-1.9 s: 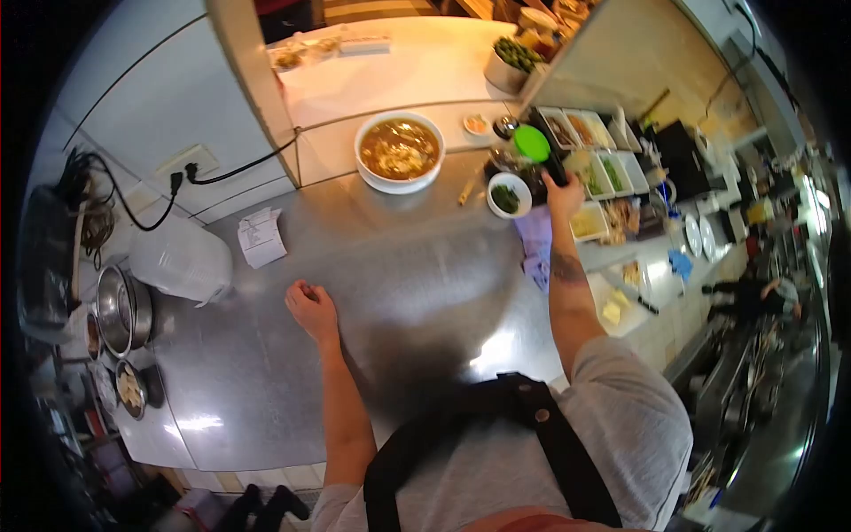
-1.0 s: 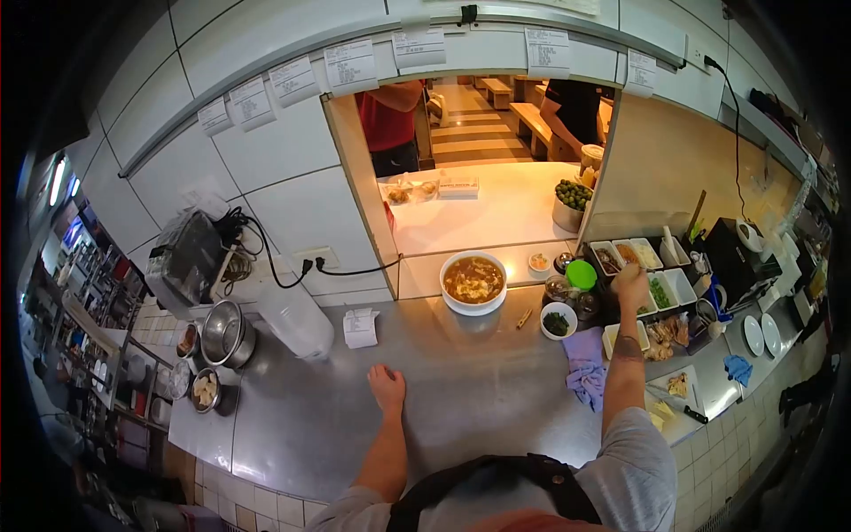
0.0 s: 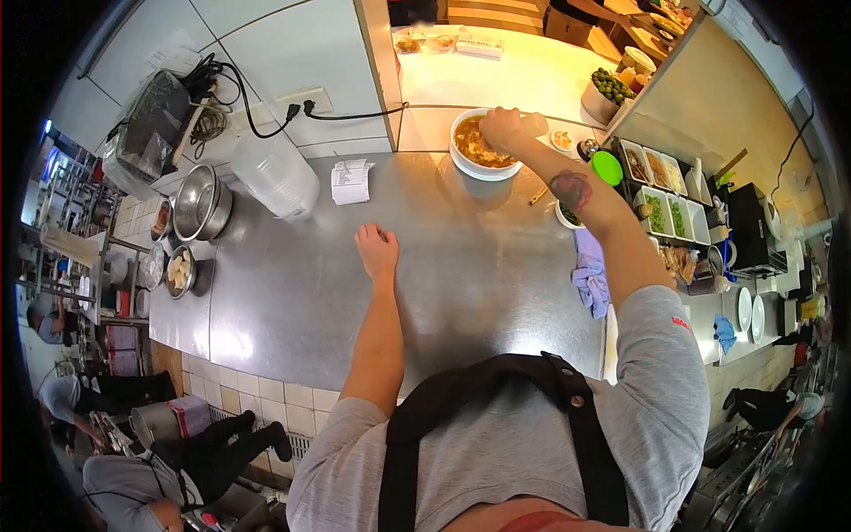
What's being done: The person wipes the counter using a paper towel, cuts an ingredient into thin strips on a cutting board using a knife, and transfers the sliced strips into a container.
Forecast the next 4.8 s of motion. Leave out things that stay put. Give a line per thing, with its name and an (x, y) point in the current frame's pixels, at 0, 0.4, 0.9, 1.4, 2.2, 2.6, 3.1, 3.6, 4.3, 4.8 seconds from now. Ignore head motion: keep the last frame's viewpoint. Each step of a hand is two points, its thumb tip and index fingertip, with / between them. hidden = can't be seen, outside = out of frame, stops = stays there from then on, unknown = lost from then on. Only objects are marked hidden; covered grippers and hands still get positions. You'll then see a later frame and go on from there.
tan seasoning shaker bottle: (527, 128) (549, 143) (647, 162) (641, 196) stops
white paper order ticket: hidden hidden hidden hidden outside (465, 267) (385, 234) (371, 181) (361, 187) (361, 187)
left hand: (385, 233)/(380, 232) (385, 234)/(381, 232) (388, 241)/(379, 230) (394, 318)/(383, 308) (388, 316)/(381, 309) (414, 310)/(401, 293) (374, 245)/(372, 229) (364, 175)/(349, 163) (460, 311)/(446, 285) (492, 339)/(481, 305)
right hand: (495, 138)/(496, 133) (515, 152)/(522, 137) (643, 154)/(659, 152) (646, 153)/(673, 149) outside (479, 263)/(464, 255) (480, 290)/(478, 275) (478, 288)/(477, 274) (482, 280)/(483, 269) (496, 302)/(455, 306)

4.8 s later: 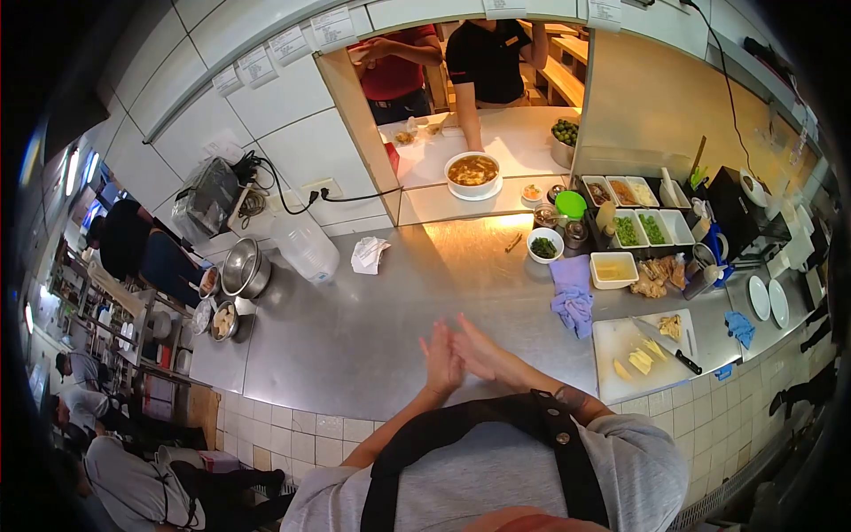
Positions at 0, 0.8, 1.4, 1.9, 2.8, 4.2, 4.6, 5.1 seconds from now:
black-handled kitchen knife: (669, 347) (669, 347) (669, 347) (663, 350) (662, 357) (647, 355) (662, 365) (659, 366)
left hand: (465, 352)/(455, 326) (480, 300)/(496, 319) (601, 407)/(605, 404) (640, 387)/(643, 378) (644, 368)/(645, 356) stops
right hand: (458, 315)/(431, 327) (517, 389)/(519, 364) (680, 388)/(687, 377) (683, 364)/(684, 359) (684, 379)/(685, 370) (671, 378)/(674, 371) (685, 387)/(688, 380) (681, 390)/(684, 382)

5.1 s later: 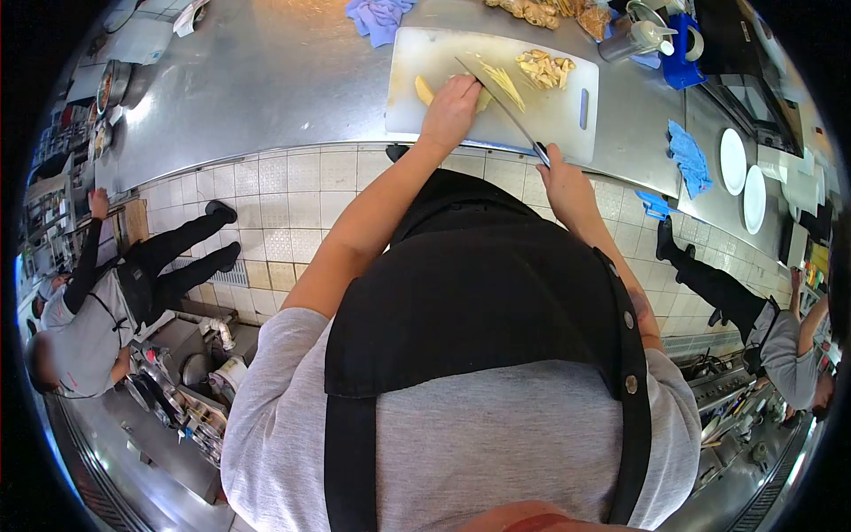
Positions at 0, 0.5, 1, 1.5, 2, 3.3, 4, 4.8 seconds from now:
black-handled kitchen knife: (507, 112) (495, 92) (503, 108) (499, 101) (488, 93) (492, 97) (476, 78) (475, 80)
right hand: (539, 166)/(550, 157) (531, 139)/(542, 130) (533, 159)/(545, 151) (534, 148)/(547, 142) (520, 142)/(530, 135) (527, 143)/(539, 136) (513, 121)/(525, 116) (510, 129)/(522, 122)

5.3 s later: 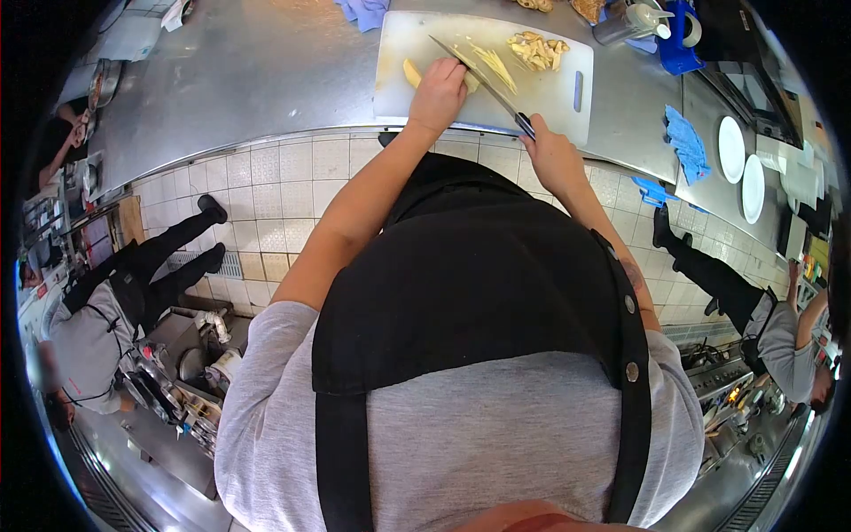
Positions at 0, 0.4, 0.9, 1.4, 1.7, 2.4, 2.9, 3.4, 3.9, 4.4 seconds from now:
black-handled kitchen knife: (487, 85) (461, 62) (487, 86) (472, 63) (490, 88) (481, 78) (470, 68) (490, 91) (463, 63) (492, 92)
right hand: (522, 137)/(535, 130) (498, 107)/(510, 100) (524, 138)/(536, 133) (510, 110)/(522, 103) (526, 139)/(540, 132) (520, 126)/(535, 120) (504, 120)/(516, 112) (526, 143)/(539, 136) (503, 110)/(515, 103) (530, 146)/(541, 140)

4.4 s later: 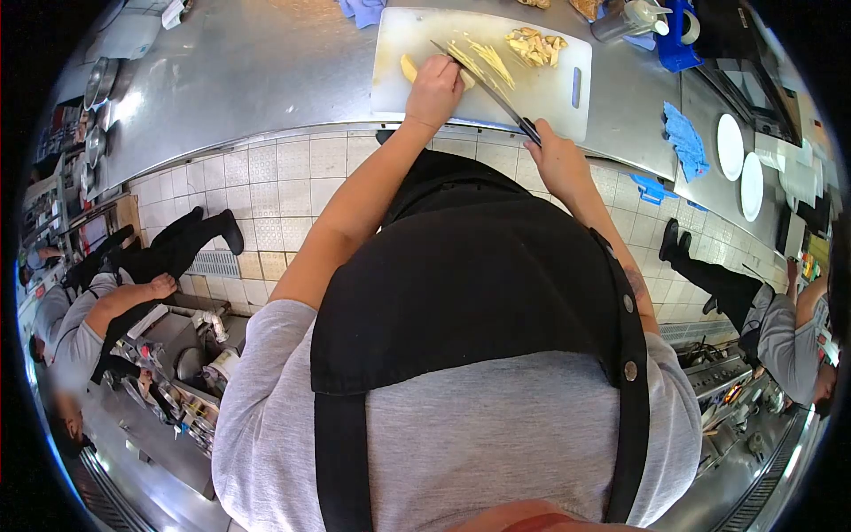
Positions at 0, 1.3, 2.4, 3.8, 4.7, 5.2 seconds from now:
black-handled kitchen knife: (489, 88) (460, 63) (473, 72) (480, 83) stops
right hand: (528, 142)/(539, 135) (502, 110)/(514, 104) (515, 120)/(529, 114) (516, 135)/(528, 127) (515, 134)/(528, 128) (522, 132)/(537, 124)

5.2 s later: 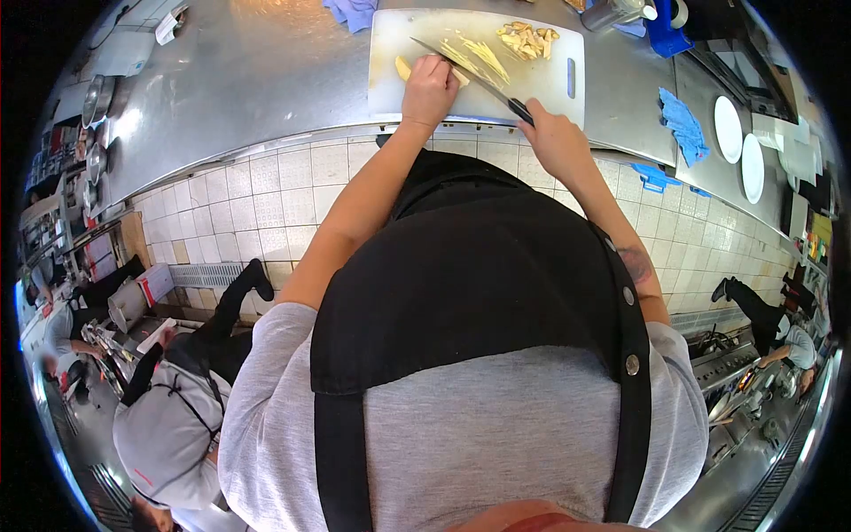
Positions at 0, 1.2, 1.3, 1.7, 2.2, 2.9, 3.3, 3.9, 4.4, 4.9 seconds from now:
black-handled kitchen knife: (476, 77) (486, 90) (476, 84) (474, 61) (490, 95) (469, 75) (484, 93) (468, 70) (459, 73) (479, 88)
right hand: (520, 124)/(534, 116) (524, 140)/(536, 134) (513, 131)/(525, 124) (515, 110)/(528, 104) (528, 143)/(542, 137) (509, 122)/(522, 116) (522, 143)/(536, 136) (508, 117)/(522, 111) (497, 120)/(509, 113) (520, 137)/(532, 132)

